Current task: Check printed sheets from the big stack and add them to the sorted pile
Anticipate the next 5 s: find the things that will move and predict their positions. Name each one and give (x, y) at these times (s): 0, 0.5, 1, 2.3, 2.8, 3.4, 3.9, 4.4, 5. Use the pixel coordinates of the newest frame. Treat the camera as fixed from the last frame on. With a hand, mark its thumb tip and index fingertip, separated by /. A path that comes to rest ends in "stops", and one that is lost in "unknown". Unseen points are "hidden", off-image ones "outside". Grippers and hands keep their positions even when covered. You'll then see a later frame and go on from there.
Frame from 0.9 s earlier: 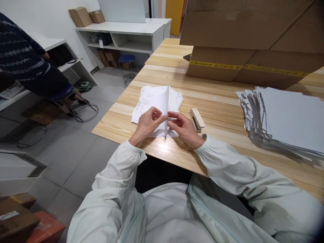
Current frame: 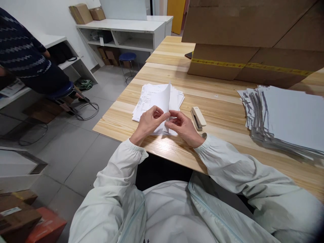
white sheets with blank top page: (163, 106) (164, 106) (162, 108) (219, 159) (224, 186) (219, 168) (255, 149) (239, 139) (244, 141)
left hand: (169, 114)/(163, 116) (169, 116)/(163, 116) (154, 113)/(153, 113) (167, 165)/(164, 156) (168, 162)/(163, 143) (175, 154)/(175, 138) (213, 153)/(210, 137) (217, 138)/(206, 121) (211, 133)/(209, 127)
right hand: (166, 123)/(167, 113) (168, 118)/(167, 113) (174, 121)/(173, 106) (224, 162)/(230, 149) unknown

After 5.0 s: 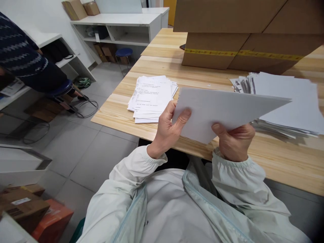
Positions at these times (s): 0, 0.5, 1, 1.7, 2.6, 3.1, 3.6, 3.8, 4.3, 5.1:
white sheets with blank top page: (218, 112) (224, 109) (218, 151) (211, 139) (198, 135) (322, 72) (280, 100) stops
left hand: (191, 109)/(191, 105) (196, 111)/(195, 102) (199, 145)/(207, 142) (192, 129)/(199, 125) (179, 135)/(185, 131) (164, 109)/(169, 105) (160, 112)/(159, 104) (160, 112)/(158, 104) (158, 108)/(157, 104) (157, 102)/(158, 104)
right hand: (211, 124)/(219, 121) (236, 119)/(233, 115) (231, 134)/(230, 122) (239, 107)/(229, 102) (217, 112)/(216, 101) outside unknown

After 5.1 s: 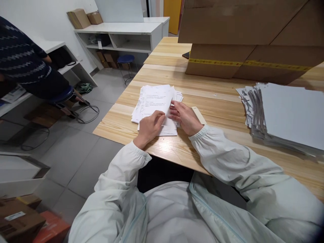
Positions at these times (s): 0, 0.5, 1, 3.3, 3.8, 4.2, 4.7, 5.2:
printed sheets with sparse text: (157, 103) (156, 99) (161, 101) (238, 132) (220, 130) (249, 136) (208, 186) (232, 144)
left hand: (163, 115)/(164, 116) (168, 107)/(161, 111) (159, 110)/(156, 113) (198, 132)/(200, 126) (208, 139)/(203, 131) (222, 143)/(216, 131) (207, 138)/(195, 115) (211, 134)/(205, 106)
right hand: (172, 100)/(170, 103) (166, 112)/(164, 109) (164, 110)/(170, 96) unknown

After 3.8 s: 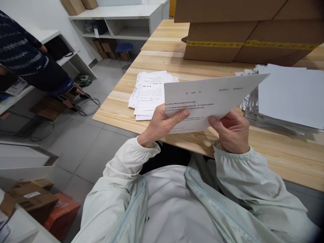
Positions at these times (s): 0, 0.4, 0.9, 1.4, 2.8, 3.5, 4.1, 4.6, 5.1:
printed sheets with sparse text: (205, 103) (226, 102) (193, 155) (216, 116) (216, 134) (211, 141) (196, 138) outside (289, 93)
left hand: (193, 111)/(191, 106) (203, 111)/(200, 103) (195, 114)/(185, 93) (194, 103)/(192, 80) (197, 130)/(204, 125) (195, 126)/(200, 120) (179, 135)/(185, 134) (187, 117)/(185, 109) (162, 107)/(163, 102)
right hand: (208, 118)/(211, 111) (223, 117)/(227, 107) (211, 123)/(213, 119) (233, 116)/(235, 114) (222, 117)/(225, 105) (179, 85)/(176, 87) (219, 93)/(215, 100) outside unknown

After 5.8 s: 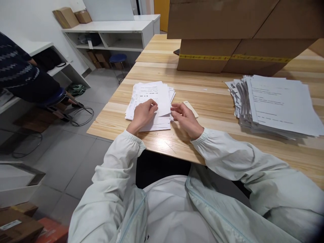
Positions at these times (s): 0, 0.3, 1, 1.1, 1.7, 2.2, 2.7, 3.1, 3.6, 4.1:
printed sheets with bold heading: (153, 99) (152, 98) (155, 91) (152, 89) (152, 90) (157, 91) (173, 118) (190, 169) (181, 181) (167, 151)
right hand: (171, 112)/(170, 105) (157, 109)/(159, 97) (163, 101)/(160, 95) (162, 103)/(157, 98) (156, 110)/(157, 96) (154, 114)/(160, 95) (186, 128)/(181, 125) (208, 172)/(198, 159) (200, 175)/(190, 174) (226, 146)/(226, 162)

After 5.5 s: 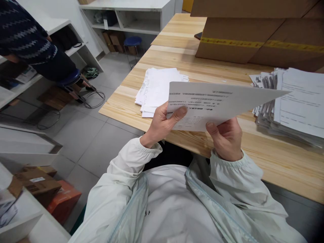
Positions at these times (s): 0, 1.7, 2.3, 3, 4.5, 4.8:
printed sheets with bold heading: (210, 105) (228, 142) (224, 145) (195, 130) (304, 93) (304, 93)
white sheets with blank top page: (158, 86) (158, 86) (158, 86) (158, 86) (173, 104) (168, 98)
left hand: (188, 108)/(188, 103) (210, 140)/(212, 127) (207, 141)/(210, 127) (174, 147)/(177, 134) (172, 118)/(172, 120) (180, 114)/(171, 109)
right hand: (206, 122)/(210, 112) (259, 107)/(246, 103) (191, 90)/(188, 93) (220, 134)/(206, 136) (187, 105)/(181, 99) (172, 126)/(176, 100)

